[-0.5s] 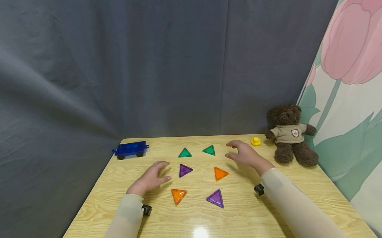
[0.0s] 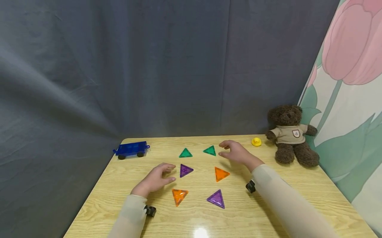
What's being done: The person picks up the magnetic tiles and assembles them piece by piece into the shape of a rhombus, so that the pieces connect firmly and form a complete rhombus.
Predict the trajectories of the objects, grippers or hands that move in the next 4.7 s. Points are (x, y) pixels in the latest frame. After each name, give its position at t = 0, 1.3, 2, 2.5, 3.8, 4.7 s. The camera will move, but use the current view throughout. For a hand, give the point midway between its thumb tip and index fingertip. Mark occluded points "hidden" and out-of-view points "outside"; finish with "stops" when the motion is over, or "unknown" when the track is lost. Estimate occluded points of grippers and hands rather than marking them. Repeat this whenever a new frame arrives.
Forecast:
green triangular magnetic tile: (186, 153) (186, 153) (186, 153) (186, 153) (186, 154) (190, 160)
purple triangular magnetic tile: (185, 170) (186, 169) (184, 168) (179, 167) (171, 166) (175, 167)
left hand: (179, 172) (189, 176) (187, 176) (182, 175) (173, 172) (177, 174)
right hand: (224, 149) (208, 152) (203, 153) (199, 154) (194, 158) (197, 159)

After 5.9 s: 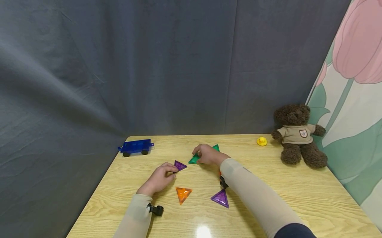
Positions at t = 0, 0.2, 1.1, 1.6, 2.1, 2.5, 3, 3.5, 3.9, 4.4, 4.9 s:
purple triangular magnetic tile: (179, 166) (179, 166) (179, 166) (181, 166) (184, 164) (185, 165) (188, 164) stops
left hand: (182, 173) (181, 173) (181, 173) (184, 172) (186, 171) (188, 171) stops

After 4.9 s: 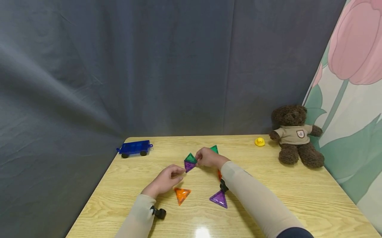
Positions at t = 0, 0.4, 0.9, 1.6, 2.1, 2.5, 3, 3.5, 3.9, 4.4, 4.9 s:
orange triangular magnetic tile: (181, 194) (181, 194) (181, 194) (182, 195) (182, 195) (182, 194) (179, 191) (177, 188) (175, 186) (173, 178) (172, 174)
left hand: (188, 174) (185, 179) (185, 189) (186, 196) (186, 197) (186, 196) (184, 194) (182, 187) (180, 184) (176, 175) (176, 173)

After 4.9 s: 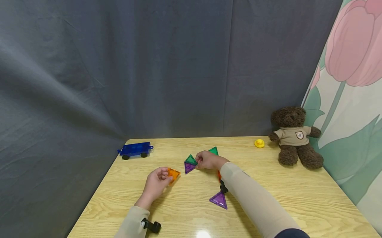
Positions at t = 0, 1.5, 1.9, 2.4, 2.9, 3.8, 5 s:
orange triangular magnetic tile: (173, 175) (176, 166) (178, 164) (180, 163) (182, 163) (183, 164) (186, 164)
left hand: (176, 174) (179, 166) (182, 165) (184, 164) (186, 164) (188, 165) (191, 166)

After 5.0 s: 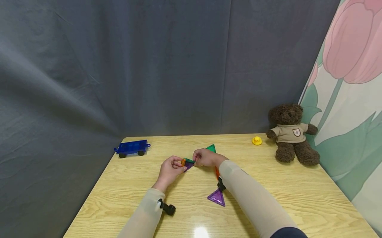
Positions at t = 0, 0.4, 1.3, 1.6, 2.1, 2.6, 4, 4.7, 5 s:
right hand: (199, 163) (199, 163) (199, 163) (199, 163) (201, 162) (205, 163) (226, 174) (226, 174) (222, 173)

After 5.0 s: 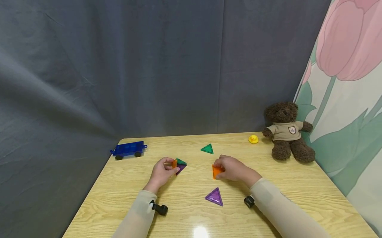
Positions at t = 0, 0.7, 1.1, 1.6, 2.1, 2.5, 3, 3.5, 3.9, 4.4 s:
orange triangular magnetic tile: (217, 171) (223, 169) (232, 170) (238, 170) (240, 163) (243, 156) (247, 152) stops
left hand: (180, 165) (180, 165) (181, 165) (180, 165) (177, 161) (186, 165) (203, 179) (214, 197) (217, 202) (218, 204)
right hand: (219, 173) (225, 170) (237, 171) (242, 169) (246, 162) (250, 157) stops

